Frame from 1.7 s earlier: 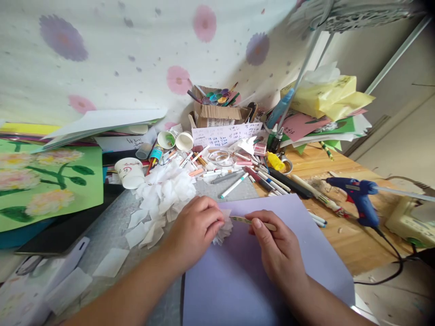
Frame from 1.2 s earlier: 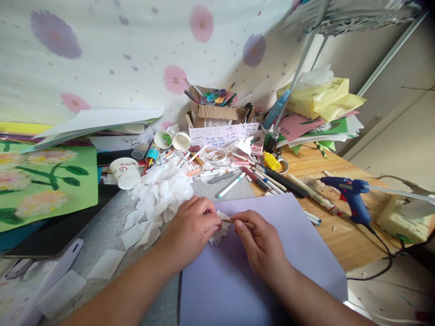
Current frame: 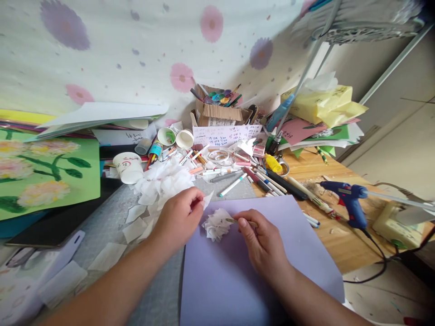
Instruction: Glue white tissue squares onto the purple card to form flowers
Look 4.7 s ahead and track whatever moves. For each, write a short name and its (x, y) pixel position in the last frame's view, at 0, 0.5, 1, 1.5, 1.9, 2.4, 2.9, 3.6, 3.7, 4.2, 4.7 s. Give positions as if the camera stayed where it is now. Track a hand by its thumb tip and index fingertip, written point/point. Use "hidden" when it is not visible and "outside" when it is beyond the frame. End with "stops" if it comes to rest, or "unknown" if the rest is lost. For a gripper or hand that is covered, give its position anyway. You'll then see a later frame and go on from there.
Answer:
wooden craft stick: (246, 222) (239, 214) (231, 206) (233, 210) (230, 208) (237, 203) (235, 203) (228, 208) (228, 208) (226, 209) (231, 209)
white tissue square: (207, 199) (212, 207) (215, 211) (218, 215) (216, 215) (217, 216) (217, 214) (216, 215) (216, 215) (215, 215) (219, 217)
left hand: (202, 202)/(203, 206) (203, 207)/(204, 212) (208, 211)/(208, 216) (210, 214)/(209, 221) (208, 213)/(207, 220) (206, 214)/(207, 219) (206, 213)/(206, 218) (206, 214)/(207, 219) (206, 214)/(206, 219) (205, 213)/(206, 219) (207, 211)/(209, 216)
right hand: (240, 220)/(232, 222) (220, 203)/(225, 215) (232, 194)/(236, 207) (228, 200)/(241, 213) (227, 198)/(237, 212) (236, 190)/(240, 203) (232, 191)/(239, 205) (223, 196)/(229, 208) (222, 196)/(228, 208) (225, 198)/(228, 209) (225, 197)/(233, 208)

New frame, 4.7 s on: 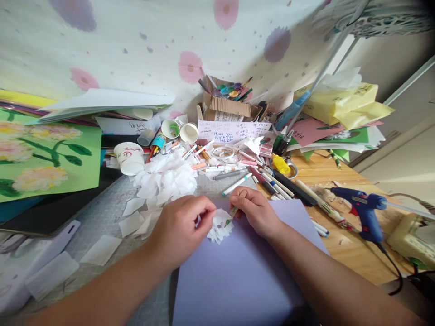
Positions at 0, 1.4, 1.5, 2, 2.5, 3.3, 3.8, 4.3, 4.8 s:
wooden craft stick: (235, 210) (230, 212) (228, 213) (225, 216) (235, 210) stops
left hand: (208, 210)/(210, 216) (216, 224)/(215, 231) (215, 223)/(215, 230) (209, 221)/(211, 226) (211, 224)/(216, 231) (190, 198)/(194, 201) (174, 203)/(179, 196) (168, 200)/(168, 193) (167, 188)/(168, 191)
right hand: (228, 197)/(236, 209) (228, 200)/(232, 214) (226, 202)/(232, 217) (221, 205)/(227, 218) (235, 194)/(237, 207) (231, 196)/(233, 209) (229, 200)/(234, 213) (229, 200)/(241, 214) (229, 200)/(243, 214)

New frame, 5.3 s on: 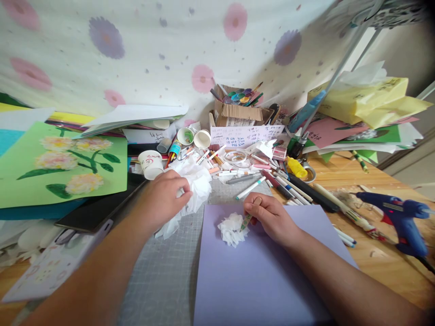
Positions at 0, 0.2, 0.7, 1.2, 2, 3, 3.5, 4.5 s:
wooden craft stick: (249, 216) (249, 216) (248, 216) (250, 217) (249, 218) (258, 215) (250, 214) (243, 222)
white tissue square: hidden hidden hidden (207, 202) (212, 199) (231, 216) (238, 219) (234, 221)
left hand: (190, 192)/(187, 195) (193, 200)/(190, 204) (222, 213)/(225, 220) (197, 203)/(202, 191) (206, 201)/(206, 206) (220, 208)/(223, 214) (229, 221)/(232, 228) (226, 220)/(229, 225)
right hand: (243, 204)/(258, 218) (244, 204)/(259, 218) (245, 202)/(257, 217) (245, 203)/(259, 219) (244, 205)/(257, 219) (264, 202)/(264, 217) (246, 201)/(254, 217) (240, 211)/(247, 226)

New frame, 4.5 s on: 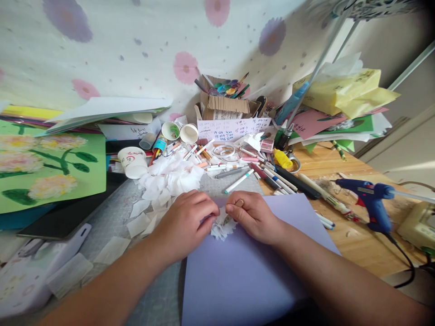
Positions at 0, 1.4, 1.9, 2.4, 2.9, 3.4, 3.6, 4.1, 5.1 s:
wooden craft stick: (230, 216) (234, 211) (231, 212) (234, 213) (234, 213) (234, 213) (234, 213) (239, 209) (226, 219)
white tissue square: hidden hidden hidden hidden (192, 185) (193, 186) (206, 194) (224, 215) (217, 216)
left hand: (214, 215)/(217, 220) (218, 226)/(218, 229) (216, 226)/(221, 225) (185, 193)/(189, 191) (193, 190)/(189, 182) (189, 183)/(190, 188) (203, 200)/(206, 204) (219, 222)/(218, 229) (208, 211)/(211, 216)
right hand: (226, 205)/(234, 219) (230, 198)/(243, 213) (231, 201)/(239, 214) (229, 202)/(244, 214) (230, 202)/(245, 215) (231, 200)/(246, 214) (231, 200)/(246, 214) (241, 193)/(242, 204) (221, 212)/(226, 224)

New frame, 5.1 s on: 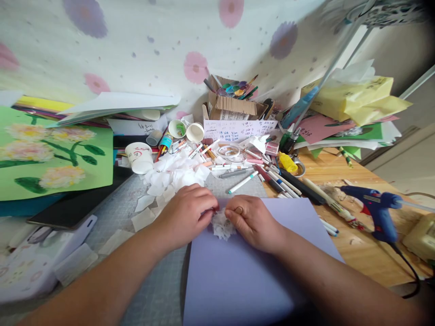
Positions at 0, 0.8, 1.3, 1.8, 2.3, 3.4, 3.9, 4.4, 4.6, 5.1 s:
wooden craft stick: (230, 218) (243, 204) (234, 211) (232, 216) (233, 217) (233, 217) (236, 218) (233, 215) (231, 217) (236, 212)
left hand: (212, 210)/(214, 215) (216, 218)/(224, 214) (216, 233)/(222, 238) (216, 229)/(224, 229) (212, 231)/(220, 239) (219, 214)/(222, 219) (218, 222)/(220, 230) (221, 227)/(218, 236) (218, 221)/(218, 227) (209, 208)/(213, 213)
right hand: (225, 211)/(230, 224) (244, 190)/(247, 203) (235, 197)/(237, 208) (228, 207)/(234, 217) (229, 206)/(236, 216) (231, 208)/(237, 218) (232, 207)/(241, 218) (232, 203)/(238, 216) (228, 207)/(233, 218) (219, 216)/(224, 226)

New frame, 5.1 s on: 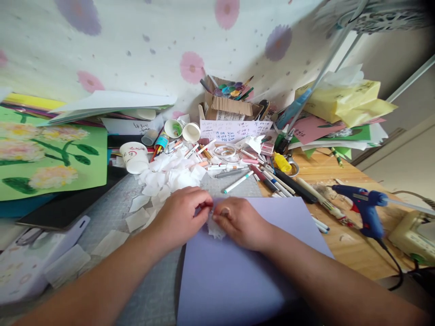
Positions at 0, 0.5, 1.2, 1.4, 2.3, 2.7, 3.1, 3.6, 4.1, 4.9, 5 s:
wooden craft stick: (231, 211) (235, 207) (244, 195) (244, 195) (246, 184) (240, 182) stops
blue hot glue gun: (364, 199) (364, 199) (364, 199) (364, 199) (364, 199) (364, 199) (361, 196) (299, 251) (268, 261) (272, 266) (272, 266)
left hand: (204, 208)/(208, 213) (214, 226)/(220, 219) (218, 228)/(225, 220) (215, 218)/(218, 219) (207, 203)/(203, 213) (205, 203)/(203, 211) (212, 228)/(217, 208) (220, 231)/(228, 222) (219, 222)/(222, 226) stops
right hand: (214, 215)/(219, 225) (241, 182)/(238, 195) (245, 178)/(246, 193) (244, 178)/(245, 193) (244, 174)/(239, 173) (319, 196)/(316, 186) (361, 208)/(366, 209) (288, 266)/(286, 260) (279, 273)/(276, 273) (273, 261)/(279, 274) (274, 262)/(280, 275)

